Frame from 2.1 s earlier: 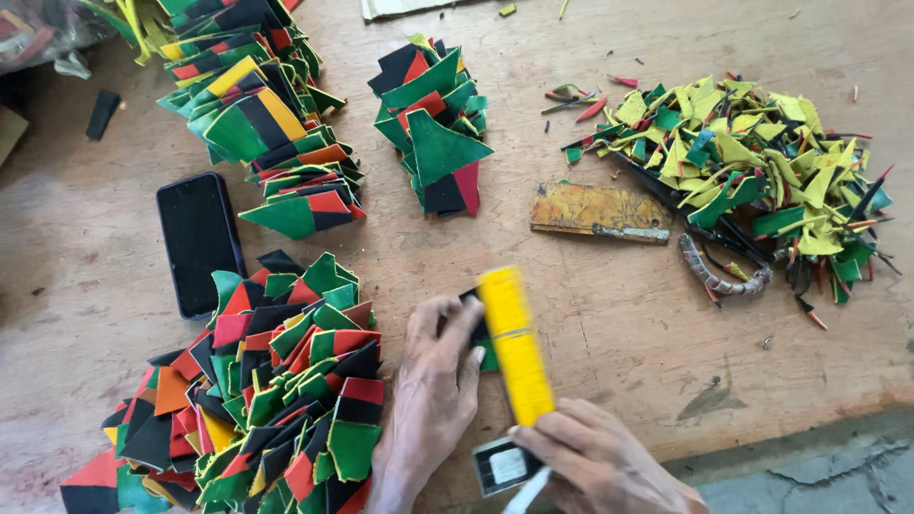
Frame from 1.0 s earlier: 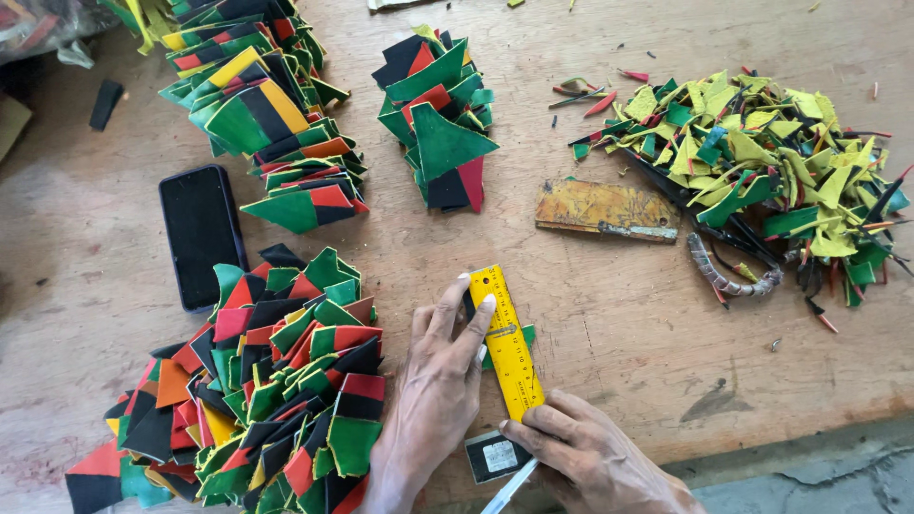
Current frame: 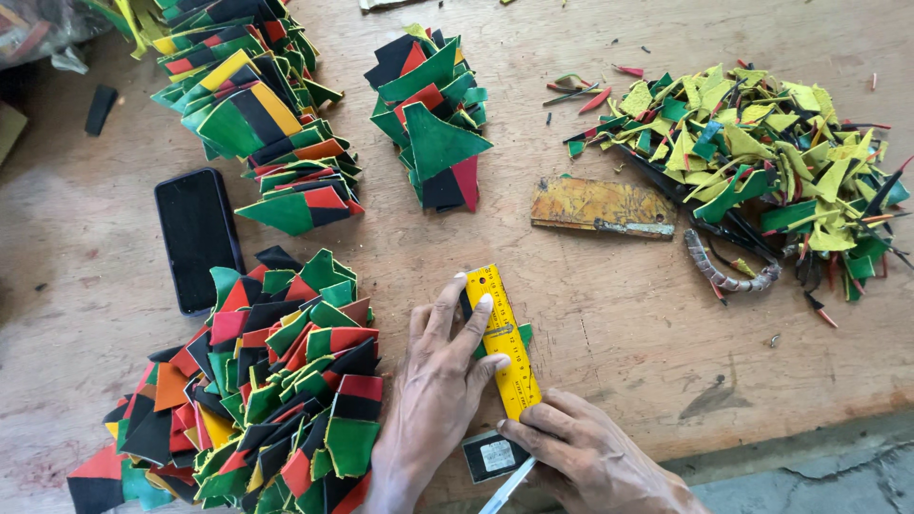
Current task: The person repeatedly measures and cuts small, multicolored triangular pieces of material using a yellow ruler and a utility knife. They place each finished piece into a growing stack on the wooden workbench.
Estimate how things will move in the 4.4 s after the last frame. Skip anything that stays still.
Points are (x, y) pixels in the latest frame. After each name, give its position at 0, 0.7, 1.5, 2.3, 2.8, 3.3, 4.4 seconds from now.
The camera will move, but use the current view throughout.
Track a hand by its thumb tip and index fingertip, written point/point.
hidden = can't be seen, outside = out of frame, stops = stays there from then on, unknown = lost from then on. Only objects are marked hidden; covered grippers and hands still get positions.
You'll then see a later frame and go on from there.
yellow try square ruler: (514, 370) (500, 374) (523, 353) (635, 350) (634, 340) (622, 329) (582, 357)
pale blue pen: (508, 487) (620, 380) (562, 452) (550, 424) (547, 418) (560, 377) (395, 512)
green, black and orange-red piece: (500, 338) (497, 337) (486, 334) (505, 329) (455, 156) (445, 158) (445, 158)
left hand: (502, 363)/(486, 300) (500, 368)/(483, 303) (478, 347)/(452, 277) (487, 322)/(478, 292) (465, 219)/(429, 171) (512, 303)/(495, 251) (188, 431)/(115, 385)
right hand: (546, 483)/(508, 431) (549, 356)/(544, 343) (585, 446)/(584, 413) (556, 430)/(575, 378) (555, 424)/(570, 369) (551, 392)/(586, 348) (391, 448)/(383, 404)

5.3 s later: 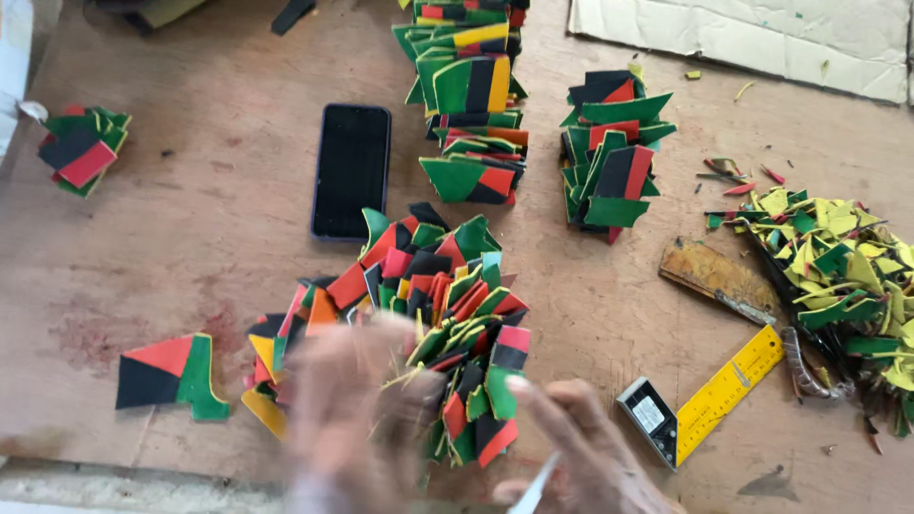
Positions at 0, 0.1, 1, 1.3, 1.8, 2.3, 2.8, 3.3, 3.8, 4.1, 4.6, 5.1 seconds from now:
yellow try square ruler: (718, 395) (718, 395) (754, 401) (766, 400) (755, 406) (682, 401) (654, 398) (665, 395) (663, 390) (667, 389) stops
pale blue pen: (536, 487) (568, 489) (642, 449) (652, 464) (639, 470) outside (554, 500) (556, 503) (553, 501) (557, 500) (565, 502) (555, 497)
green, black and pink-red piece: (506, 368) (511, 356) (623, 390) (619, 403) (611, 361) (611, 350) (618, 354) stops
left hand: (408, 370)/(376, 316) (512, 413)/(514, 371) (611, 374)/(618, 307) (596, 446)/(629, 349) (599, 409)/(603, 333) (594, 392)/(597, 333) (583, 374)/(601, 321) (582, 374)/(608, 325) stops
right hand: (502, 495)/(524, 389) (533, 475)/(558, 389) (648, 462)/(675, 407) (661, 473)/(680, 412) (653, 482)/(670, 423) (635, 512)/(618, 450) (595, 508)/(578, 453) (598, 510)/(581, 451) (596, 508)/(579, 448) (597, 505)/(582, 447) (604, 507)/(591, 452) (592, 501)/(580, 449)

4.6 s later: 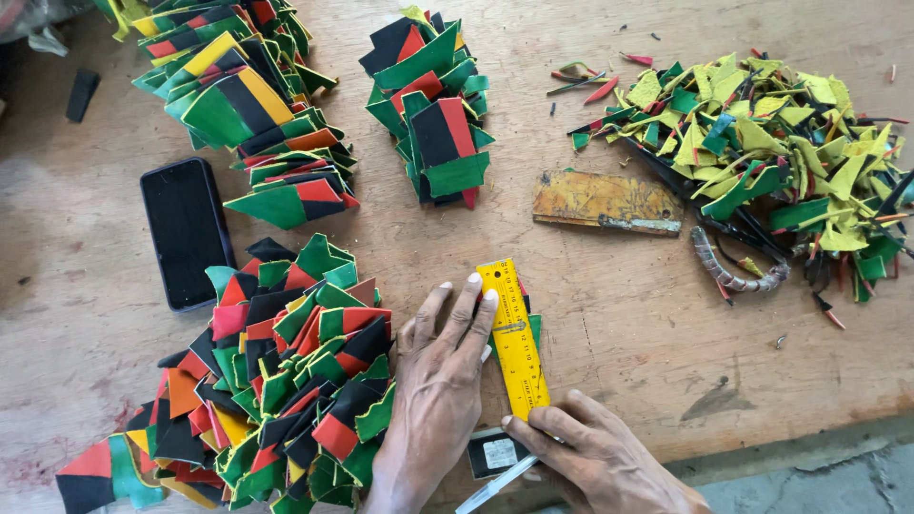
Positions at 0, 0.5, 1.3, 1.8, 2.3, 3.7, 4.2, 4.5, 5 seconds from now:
yellow try square ruler: (520, 364) (513, 369) (521, 367) (521, 366) (521, 369) (509, 382) (510, 378) (513, 377) (618, 347)
pale blue pen: (497, 484) (478, 485) (496, 485) (498, 485) (498, 486) (615, 356) (645, 435) (507, 488) (580, 461)
green, black and pink-red piece: (517, 320) (517, 320) (520, 320) (520, 319) (517, 321) (512, 327) (513, 324) (509, 325) (512, 345)
left hand: (478, 353)/(487, 296) (480, 349)/(490, 297) (479, 350)/(492, 299) (473, 356)/(493, 298) (512, 369)/(490, 298) (509, 372)/(495, 300) (508, 370)/(494, 299) (503, 363)/(475, 287) (513, 389)/(477, 280)
right hand: (545, 474)/(511, 428) (525, 475)/(494, 431) (537, 475)/(509, 431) (540, 476)/(509, 431) (537, 481)/(509, 433) (537, 323)/(540, 310) (561, 398)/(558, 378) (554, 492)/(515, 424) (613, 455)/(594, 394)

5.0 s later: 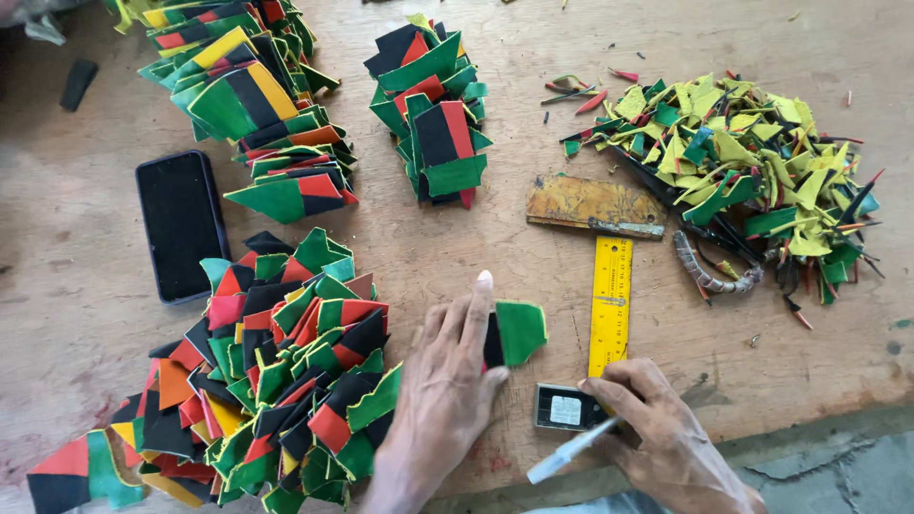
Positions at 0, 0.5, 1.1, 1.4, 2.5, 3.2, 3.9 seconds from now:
yellow try square ruler: (608, 338) (603, 348) (581, 371) (584, 379) stops
pale blue pen: (571, 450) (571, 474) (567, 474) (607, 230) (584, 301) (580, 306) (569, 306)
green, black and pink-red piece: (511, 334) (515, 320) (513, 319) (514, 317) (497, 287) stops
rusty flat metal blade: (596, 207) (596, 207) (596, 207) (596, 207) (565, 283) stops
left hand: (511, 377)/(480, 270) (505, 372)/(506, 313) (512, 374)/(502, 271) (524, 365)/(490, 253) (512, 338)/(507, 281) stops
right hand: (602, 445)/(585, 386) (584, 452)/(579, 397) (598, 468)/(569, 408) (625, 246)/(648, 173) (556, 318)/(549, 257) (555, 321)/(550, 258) (560, 314)/(548, 257)

